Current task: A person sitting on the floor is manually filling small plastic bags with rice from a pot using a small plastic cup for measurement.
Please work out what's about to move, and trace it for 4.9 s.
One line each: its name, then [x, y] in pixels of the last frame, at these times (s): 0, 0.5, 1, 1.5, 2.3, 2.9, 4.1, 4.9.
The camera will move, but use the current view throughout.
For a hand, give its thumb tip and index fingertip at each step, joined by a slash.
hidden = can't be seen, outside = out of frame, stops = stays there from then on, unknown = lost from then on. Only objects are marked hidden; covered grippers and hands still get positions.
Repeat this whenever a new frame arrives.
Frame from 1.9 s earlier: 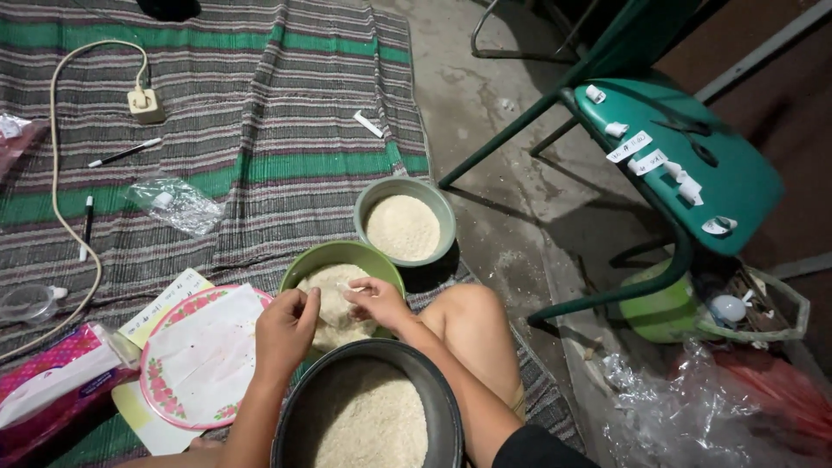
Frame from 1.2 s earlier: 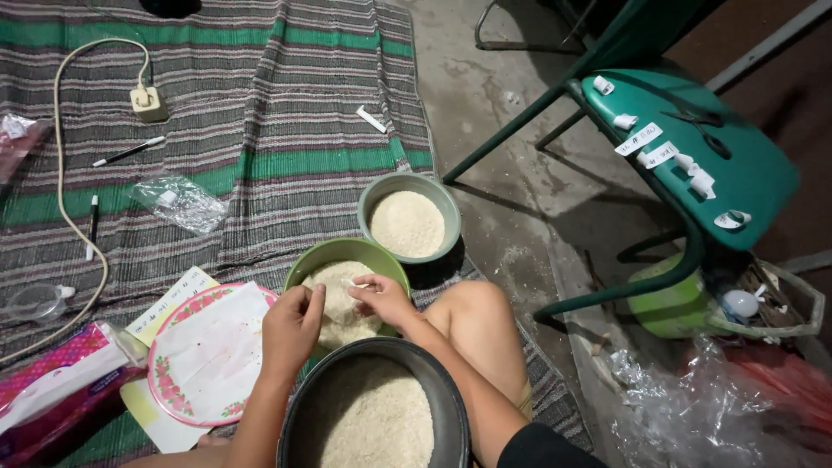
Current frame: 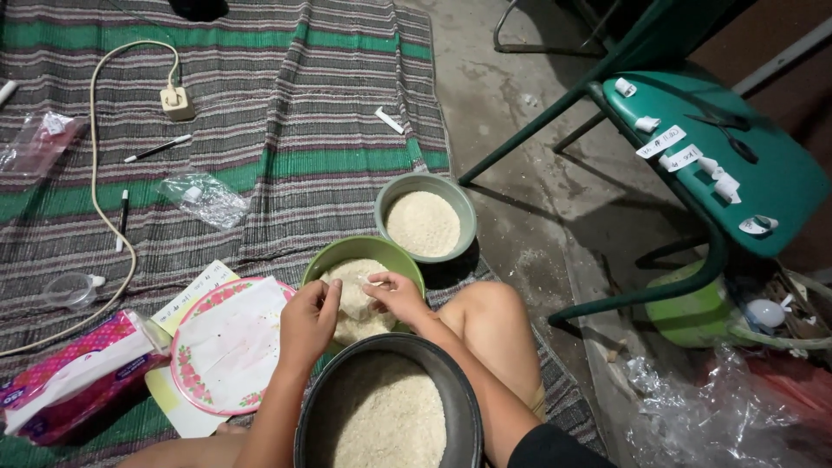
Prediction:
small clear plastic cup: [369, 292] [375, 292] [385, 273] [379, 260] [363, 264] [383, 251] [389, 271] [358, 261]
clear plastic bag of rice: [351, 313] [354, 313] [360, 304] [363, 298] [363, 299] [364, 295] [355, 298] [360, 303]
left hand: [339, 284]/[331, 312] [338, 285]/[330, 313] [335, 278]/[330, 306] [340, 273]/[334, 302] [344, 272]/[341, 299] [337, 271]/[343, 295] [330, 264]/[337, 290] [339, 269]/[343, 293]
right hand: [365, 289]/[371, 281] [372, 286]/[377, 279] [397, 270]/[398, 262] [391, 265]/[400, 248] [363, 284]/[370, 256] [385, 268]/[401, 240] [397, 275]/[404, 262] [358, 281]/[364, 253]

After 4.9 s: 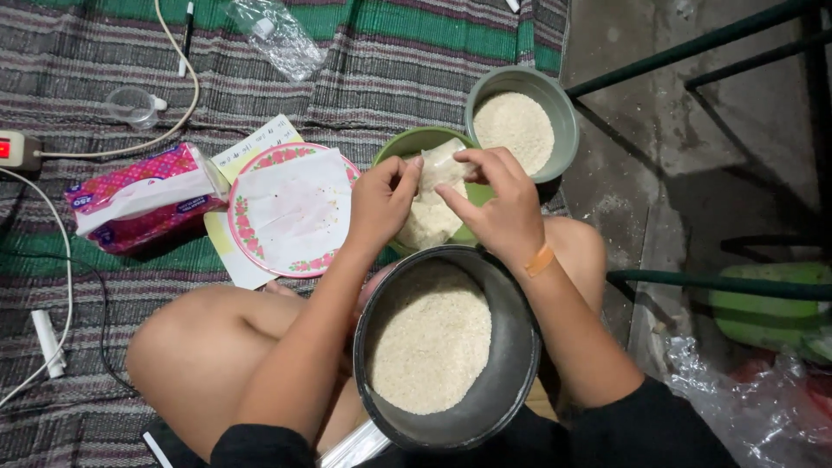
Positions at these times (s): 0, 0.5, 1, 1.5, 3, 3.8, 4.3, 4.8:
small clear plastic cup: [449, 161] [464, 152] hidden hidden [459, 160] [468, 151] hidden hidden
left hand: [418, 164]/[414, 193] [415, 166]/[412, 193] [397, 159]/[393, 191] [398, 160]/[394, 193] [423, 171]/[415, 197] [410, 165]/[406, 194] [391, 157]/[397, 187] [402, 163]/[403, 192]
right hand: [441, 185]/[458, 154] [455, 173]/[480, 137] [434, 184]/[433, 146] [433, 214]/[432, 194] [454, 186]/[482, 142] [466, 167]/[500, 131] [449, 207]/[447, 173] [436, 221]/[433, 204]

